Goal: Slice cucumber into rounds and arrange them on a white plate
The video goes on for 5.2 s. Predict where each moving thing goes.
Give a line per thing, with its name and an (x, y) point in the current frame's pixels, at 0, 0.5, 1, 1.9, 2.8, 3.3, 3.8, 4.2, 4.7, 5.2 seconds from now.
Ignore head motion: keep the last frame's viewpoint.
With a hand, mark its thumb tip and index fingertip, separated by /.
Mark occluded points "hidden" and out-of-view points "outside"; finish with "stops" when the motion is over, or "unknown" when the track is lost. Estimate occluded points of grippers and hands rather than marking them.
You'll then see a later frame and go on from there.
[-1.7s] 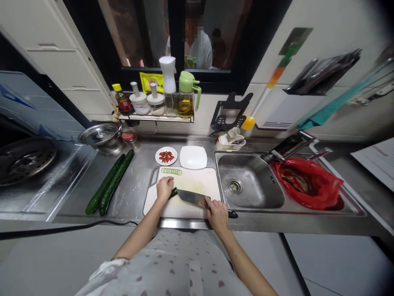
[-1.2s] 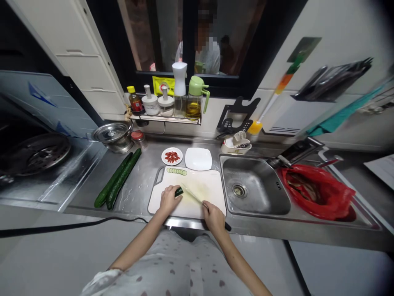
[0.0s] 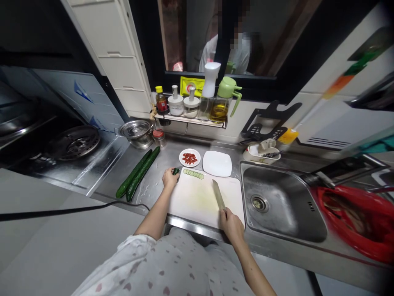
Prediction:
kitchen knife with black handle: (220, 200) (219, 200) (219, 199) (219, 201) (217, 201) (215, 200) (209, 208) (208, 208) stops
round cucumber slice: (201, 176) (201, 176) (201, 176) (201, 175) (194, 190) stops
left hand: (177, 174)/(175, 169) (178, 173)/(176, 168) (180, 174)/(176, 168) (197, 177)/(203, 175) (192, 191)/(190, 189) stops
right hand: (223, 210)/(224, 210) (222, 211)/(223, 211) (222, 211)/(223, 213) (222, 212)/(222, 212) (222, 211)/(221, 212) (221, 210)/(221, 212) (216, 217)/(217, 218) (215, 217)/(216, 218) (218, 220)/(215, 218) (218, 219)/(214, 217)

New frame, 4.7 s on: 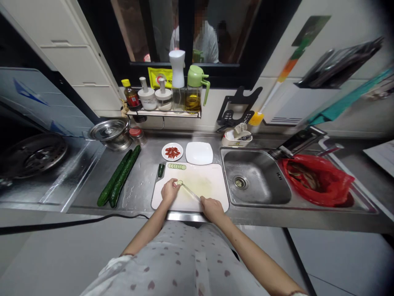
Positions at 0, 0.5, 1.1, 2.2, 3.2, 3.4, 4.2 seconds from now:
kitchen knife with black handle: (195, 195) (193, 193) (192, 191) (193, 192) (193, 191) (196, 192) (200, 189)

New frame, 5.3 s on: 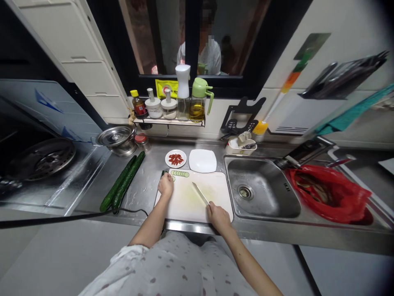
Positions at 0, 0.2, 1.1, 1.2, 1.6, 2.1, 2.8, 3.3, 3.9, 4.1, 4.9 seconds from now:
round cucumber slice: (187, 174) (187, 174) (187, 174) (187, 174) (187, 174) (187, 175) (187, 191) stops
left hand: (170, 178)/(171, 177) (170, 178)/(171, 177) (181, 176)/(181, 173) (184, 175)/(184, 171) (187, 175)/(188, 173) (186, 175)/(187, 173) (184, 190)/(184, 189) stops
right hand: (209, 206)/(210, 207) (209, 206)/(210, 207) (209, 206)/(210, 207) (209, 206)/(210, 207) (209, 206)/(210, 207) (210, 206)/(210, 207) (212, 208)/(210, 201) (212, 212)/(213, 213) (212, 215)/(211, 215) stops

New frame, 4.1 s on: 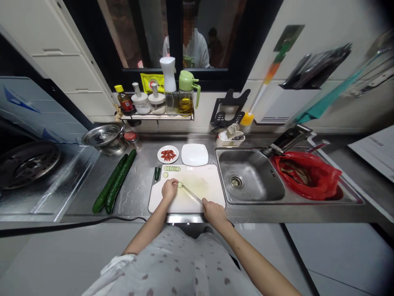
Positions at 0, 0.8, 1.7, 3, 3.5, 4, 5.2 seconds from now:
round cucumber slice: (180, 184) (180, 184) (180, 184) (180, 184) (181, 184) (180, 184) (168, 177)
left hand: (176, 184)/(178, 182) (176, 183)/(178, 182) (176, 183)/(178, 182) (176, 183)/(178, 182) (176, 184)/(178, 182) (176, 184)/(177, 181) (166, 178)/(165, 177)

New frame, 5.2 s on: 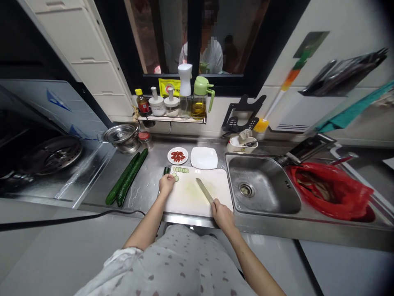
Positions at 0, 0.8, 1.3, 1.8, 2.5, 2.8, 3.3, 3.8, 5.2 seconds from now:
kitchen knife with black handle: (207, 194) (207, 193) (207, 194) (207, 194) (208, 194) (208, 194) (207, 194) (207, 199) (202, 201)
round cucumber slice: (187, 170) (187, 170) (187, 170) (187, 170) (187, 171) (188, 174) (190, 190) stops
left hand: (174, 178)/(173, 178) (170, 177)/(172, 176) (177, 173)/(179, 172) (185, 171)/(186, 169) (185, 170)/(187, 170) (185, 173)/(186, 173) (188, 189)/(188, 188) (185, 189)/(186, 188) (184, 188)/(184, 186)

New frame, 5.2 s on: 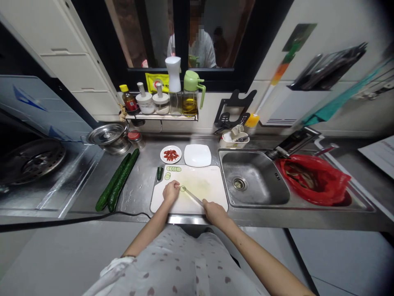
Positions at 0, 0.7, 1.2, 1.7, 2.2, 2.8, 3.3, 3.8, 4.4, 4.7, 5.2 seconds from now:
kitchen knife with black handle: (197, 199) (197, 199) (197, 200) (196, 197) (196, 197) (200, 199) (205, 193) (203, 190) stops
round cucumber slice: (183, 188) (183, 188) (183, 188) (183, 188) (183, 188) (183, 188) (184, 188) (182, 188) (167, 178) stops
left hand: (179, 187)/(179, 185) (178, 187)/(179, 185) (178, 187)/(179, 185) (178, 187)/(179, 185) (178, 187)/(179, 185) (178, 187)/(179, 185) (182, 188)/(181, 186) (181, 187)/(181, 186) (165, 178)/(166, 177) stops
right hand: (208, 208)/(205, 207) (208, 208)/(205, 206) (209, 210)/(205, 207) (208, 207)/(203, 204) (209, 205)/(204, 203) (214, 212)/(210, 208) (210, 201)/(211, 202) stops

